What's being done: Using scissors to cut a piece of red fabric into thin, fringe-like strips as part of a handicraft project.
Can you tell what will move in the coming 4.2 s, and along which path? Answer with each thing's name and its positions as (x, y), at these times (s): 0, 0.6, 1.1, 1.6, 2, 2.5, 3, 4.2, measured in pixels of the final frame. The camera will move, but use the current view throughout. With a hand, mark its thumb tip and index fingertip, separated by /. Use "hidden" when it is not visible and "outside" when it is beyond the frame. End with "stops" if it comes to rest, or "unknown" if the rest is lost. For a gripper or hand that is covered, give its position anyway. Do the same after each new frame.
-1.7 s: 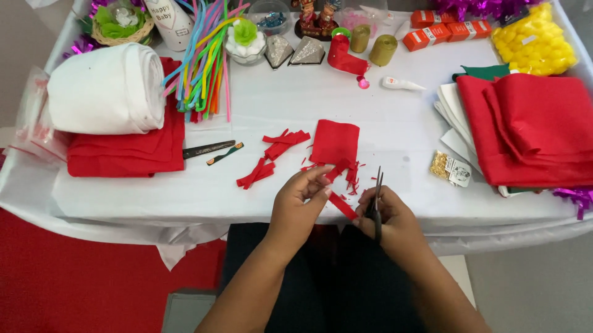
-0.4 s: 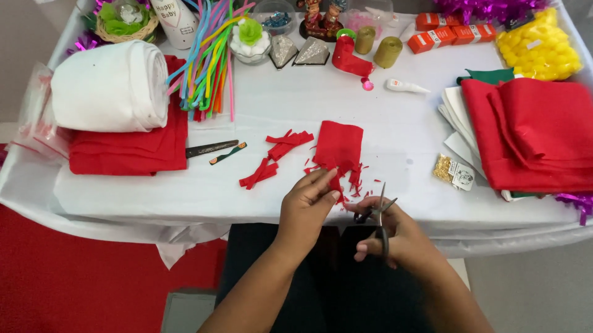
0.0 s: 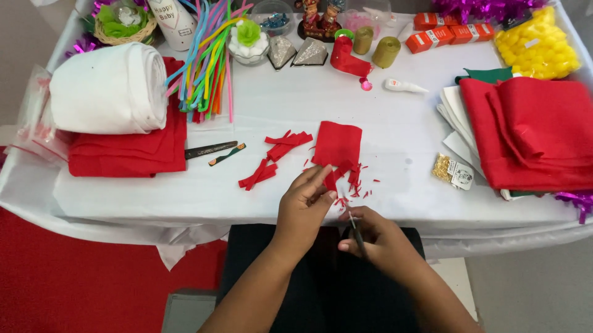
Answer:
black-handled scissors: (353, 225) (347, 225) (348, 224) (347, 223) (352, 226) (353, 223) (356, 221) (364, 214)
narrow red felt strip: (332, 183) (333, 184) (335, 186) (335, 186) (340, 189) (342, 189) (347, 189) (347, 192)
left hand: (333, 194)/(331, 166) (334, 194)/(331, 166) (336, 197)/(333, 167) (337, 198)/(334, 167) (339, 201)/(338, 170) (343, 203)/(341, 170) (348, 205)/(346, 172) (349, 210)/(345, 171)
right hand: (340, 245)/(343, 222) (331, 241)/(340, 228) (333, 240)/(340, 228) (333, 238)/(341, 228) (336, 238)/(344, 226) (336, 235)/(346, 219) (338, 230)/(347, 219) (348, 225)/(355, 220)

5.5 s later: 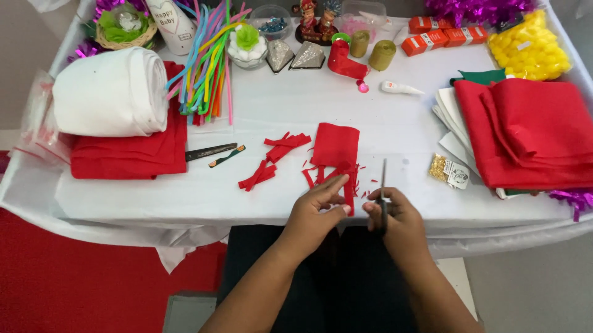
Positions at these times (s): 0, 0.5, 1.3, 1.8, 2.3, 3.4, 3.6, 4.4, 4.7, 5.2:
black-handled scissors: (383, 198) (407, 176) (407, 176) (392, 189) (356, 236) (351, 235) (350, 233) stops
narrow red felt strip: (349, 196) (308, 180) (308, 190) (323, 185) (324, 188) (331, 193) stops
left hand: (350, 209)/(346, 172) (303, 192)/(298, 164) (301, 194)/(305, 178) (324, 188)/(327, 172) (324, 184)/(325, 171) (333, 235)/(329, 189) (339, 242)/(329, 193) (337, 232)/(331, 192) stops
right hand: (364, 205)/(368, 199) (391, 173)/(394, 178) (389, 174)/(394, 178) (375, 197)/(379, 186) (340, 242)/(345, 235) (329, 241)/(334, 232) (331, 238)/(334, 234) (336, 230)/(344, 238) stops

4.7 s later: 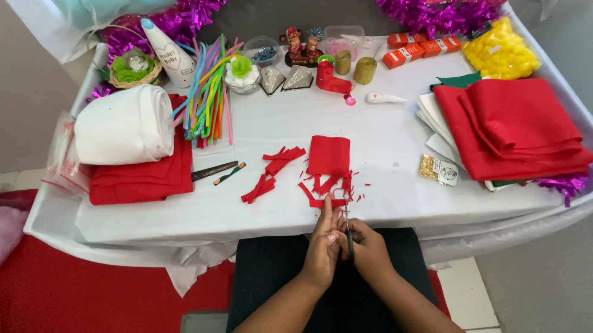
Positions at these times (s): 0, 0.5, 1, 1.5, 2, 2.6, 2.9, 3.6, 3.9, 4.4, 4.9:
black-handled scissors: (347, 230) (347, 232) (393, 176) (390, 170) (383, 173) (384, 175) (384, 174) (385, 171) (381, 166) stops
narrow red felt strip: (327, 203) (327, 203) (279, 182) (255, 184) (254, 187) hidden hidden hidden hidden hidden hidden
left hand: (333, 233)/(327, 197) (333, 235)/(326, 198) (284, 194)/(284, 178) (248, 188)/(254, 174) (236, 179)/(244, 168) (256, 194)/(256, 172) (260, 196)/(260, 173) (337, 180)/(337, 168) (336, 170)/(341, 165) (332, 175)/(336, 165) (328, 176)/(334, 164)
right hand: (334, 234)/(343, 241) (334, 235)/(341, 240) (372, 180)/(381, 175) (371, 172)/(380, 172) (366, 177)/(377, 174) (365, 178)/(375, 175) (364, 178)/(375, 175) (362, 177)/(386, 157) (373, 177)/(385, 160) stops

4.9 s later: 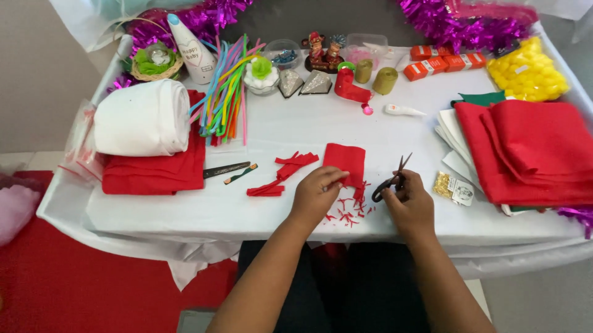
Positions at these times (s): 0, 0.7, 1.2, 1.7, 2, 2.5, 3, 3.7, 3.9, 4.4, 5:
black-handled scissors: (393, 179) (394, 176) (402, 187) (378, 178) (372, 196) (357, 219) (352, 234) (355, 235) (353, 235) (386, 209) (385, 209)
narrow red felt strip: (332, 185) (329, 182) (341, 182) (344, 187) (338, 182) (334, 187) (339, 192) (339, 195) (335, 194) (358, 226) (353, 209)
left hand: (340, 184)/(347, 173) (341, 186)/(337, 158) (342, 184)/(345, 164) (346, 190)/(348, 168) (335, 184)/(337, 164) (334, 195)/(330, 170) (338, 200)/(337, 173) (338, 202)/(338, 176) (335, 198)/(329, 169) (356, 241)/(350, 179) (350, 206)/(354, 203)
right hand: (386, 191)/(397, 176) (385, 189)/(396, 174) (380, 192)/(401, 175) (352, 189)/(371, 173) (352, 208)/(364, 188) (347, 233)/(353, 213) (343, 246)/(344, 227) (343, 246)/(345, 227) (342, 249)/(343, 229) (361, 222)/(378, 193) (358, 218)/(377, 200)

